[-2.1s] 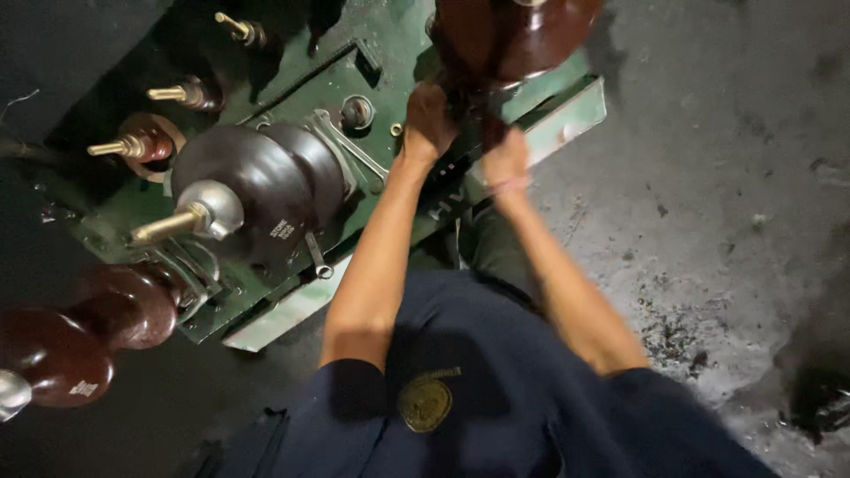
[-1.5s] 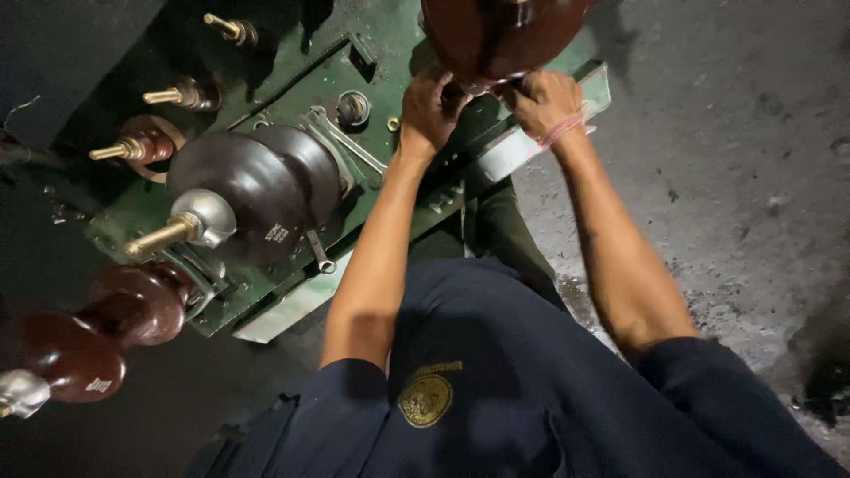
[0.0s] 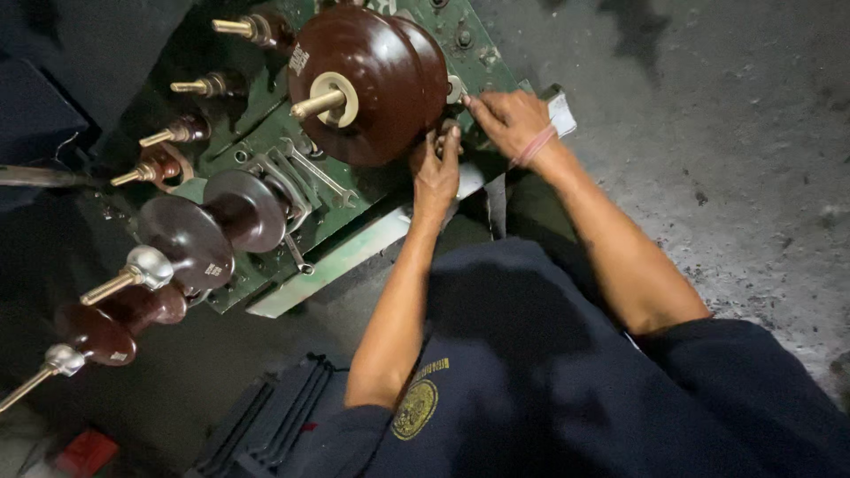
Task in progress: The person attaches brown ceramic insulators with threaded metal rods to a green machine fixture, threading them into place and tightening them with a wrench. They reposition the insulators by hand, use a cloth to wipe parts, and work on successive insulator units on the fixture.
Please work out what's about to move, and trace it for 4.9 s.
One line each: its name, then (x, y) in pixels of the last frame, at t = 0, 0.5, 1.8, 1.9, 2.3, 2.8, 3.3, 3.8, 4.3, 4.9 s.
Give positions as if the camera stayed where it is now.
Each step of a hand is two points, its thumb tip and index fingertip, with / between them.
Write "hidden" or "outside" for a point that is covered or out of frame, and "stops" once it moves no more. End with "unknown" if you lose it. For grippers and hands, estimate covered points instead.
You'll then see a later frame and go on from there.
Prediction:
silver double open-ended wrench: (507, 109) (512, 96) (492, 144) (519, 113) (513, 65) (516, 71) (500, 120) (512, 110) (516, 61) (640, 91)
left hand: (455, 133)/(453, 130) (451, 136)/(443, 109) (459, 144)/(452, 135) (461, 142)/(454, 138) (464, 146)/(449, 133) (472, 137)/(470, 137) (470, 136)/(462, 124) (472, 140)/(463, 127) (415, 192)/(413, 181) (415, 92)/(427, 39)
right hand: (471, 103)/(485, 117) (473, 90)/(493, 101) (467, 116)/(479, 134) (485, 110)/(501, 126) (463, 97)/(489, 89) (461, 97)/(477, 92) (457, 87)/(482, 95) (465, 97)/(485, 101) (459, 103)/(490, 88) (605, 70)/(620, 98)

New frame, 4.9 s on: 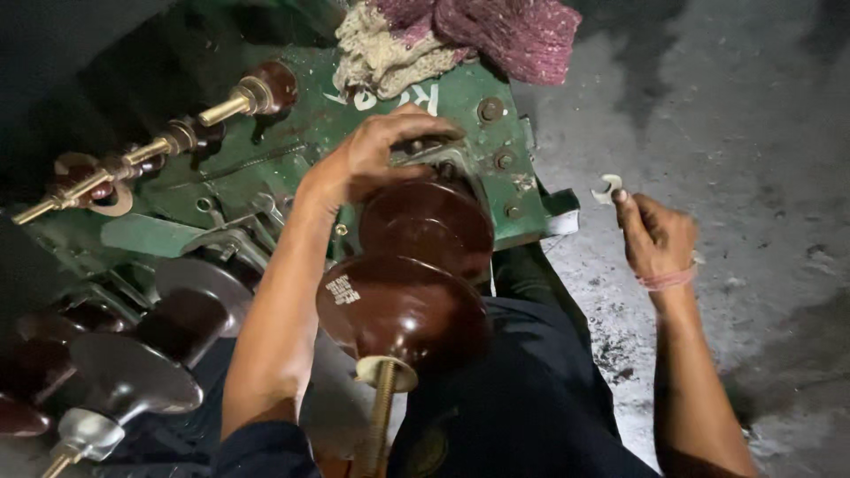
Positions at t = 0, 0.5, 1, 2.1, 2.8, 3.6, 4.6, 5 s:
silver double open-ended wrench: (645, 226) (608, 184) (544, 92) (588, 135) (545, 103) (566, 184) (544, 110) (554, 91)
left hand: (429, 179)/(456, 127) (448, 167)/(478, 130) (452, 175)/(474, 142) (449, 181)/(476, 153) (461, 178)/(473, 136) (456, 170)/(479, 136) (455, 170)/(472, 128) (453, 167)/(472, 129)
right hand: (621, 195)/(624, 220) (562, 172)/(582, 190) (493, 148)/(540, 116) (542, 151)/(567, 154) (472, 171)/(492, 142) (503, 177)/(519, 161) (466, 158)/(488, 130) (504, 135)/(529, 123)

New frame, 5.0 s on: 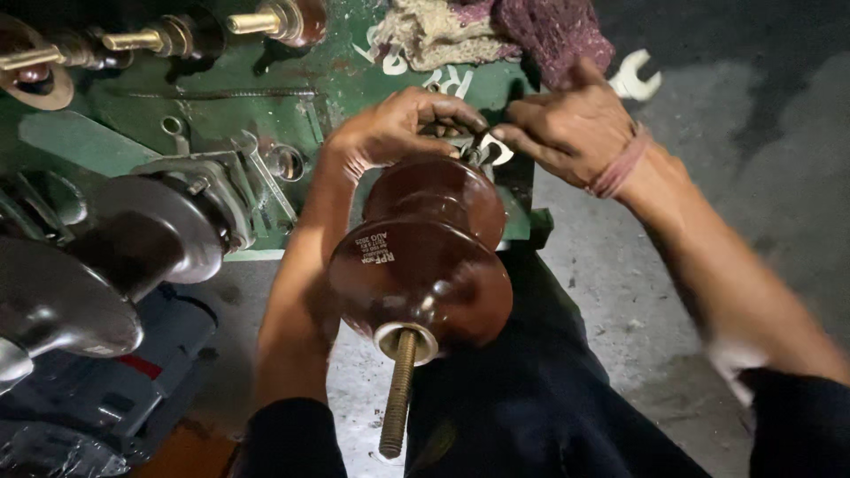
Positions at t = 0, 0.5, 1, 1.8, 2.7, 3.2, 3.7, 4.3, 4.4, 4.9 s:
silver double open-ended wrench: (564, 114) (524, 192) (607, 159) (584, 136) (616, 155) (599, 118) (563, 124) (558, 113) (533, 182) (540, 174)
left hand: (457, 160)/(481, 128) (442, 168)/(471, 133) (449, 151)/(472, 131) (468, 152)/(492, 126) (468, 153)/(487, 136) (464, 150)/(487, 118) (458, 155)/(483, 119) (459, 157)/(482, 118) (459, 161)/(481, 124) (460, 149)/(475, 120)
right hand: (510, 142)/(532, 137) (485, 160)/(499, 170) (537, 147)/(564, 153) (515, 147)/(538, 140) (564, 149)/(602, 159) (536, 142)/(578, 124) (492, 148)/(518, 128) (492, 146)/(510, 127) (484, 162)/(508, 170) (475, 158)/(493, 149)

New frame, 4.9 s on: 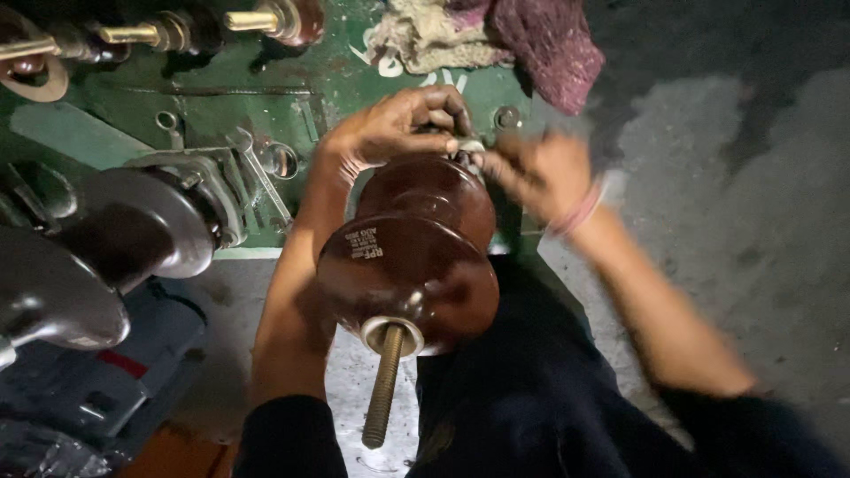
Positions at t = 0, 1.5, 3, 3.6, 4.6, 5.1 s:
silver double open-ended wrench: (531, 178) (623, 155) (528, 84) (516, 202) hidden hidden
left hand: (454, 152)/(469, 124) (458, 169)/(477, 155) (462, 170)/(479, 112) (462, 174)/(484, 146) unknown
right hand: (468, 161)/(486, 153) (654, 84)/(636, 112) (493, 160)/(525, 125) (495, 184)/(503, 186) (625, 202)/(629, 211) (721, 145)/(722, 152)

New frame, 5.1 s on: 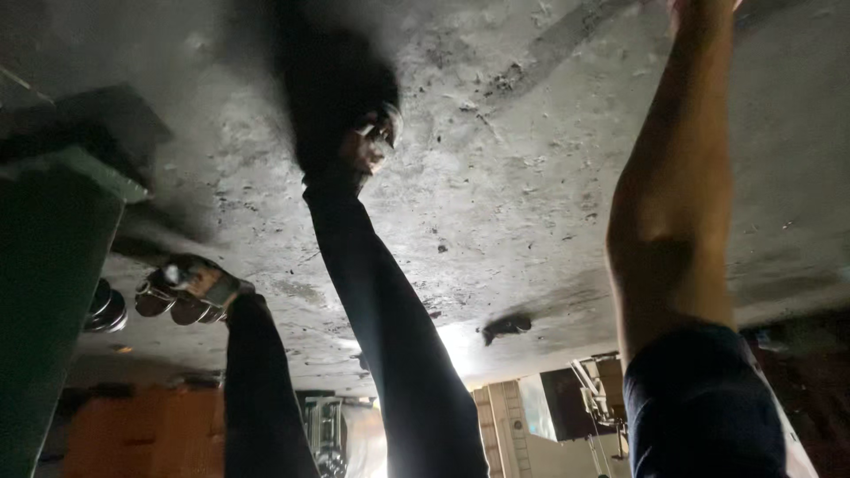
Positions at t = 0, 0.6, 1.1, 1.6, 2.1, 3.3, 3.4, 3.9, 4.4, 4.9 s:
silver double open-ended wrench: hidden hidden outside outside outside outside outside (489, 467) outside outside
right hand: outside (450, 89)/(446, 103) outside unknown

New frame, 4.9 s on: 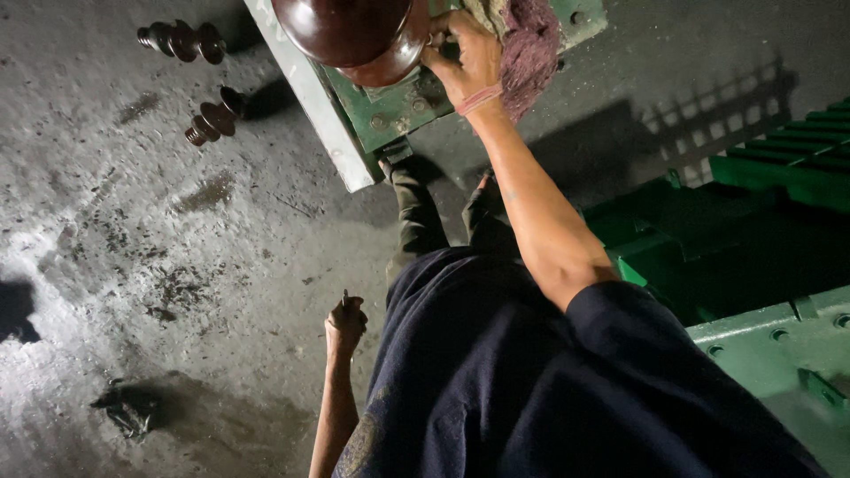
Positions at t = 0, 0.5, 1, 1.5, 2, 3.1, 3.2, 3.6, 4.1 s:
silver double open-ended wrench: (345, 309) (345, 311) (352, 304) (362, 293) (362, 271) (550, 160) (549, 161) (535, 157) (529, 162)
left hand: (357, 301)/(362, 303) (355, 302)/(362, 303) (361, 295)/(368, 296) (373, 288)/(378, 286) (369, 266)/(373, 269) (434, 54)/(435, 33) (424, 51)/(426, 37) (420, 69)/(412, 17) (425, 51)/(420, 32)
right hand: (422, 50)/(434, 32) (415, 48)/(436, 29) (430, 50)/(450, 25) (437, 51)/(446, 28) (434, 51)/(449, 30) (564, 152)/(544, 181) (561, 154)/(541, 182) (542, 152)/(526, 182) (533, 159)/(523, 187)

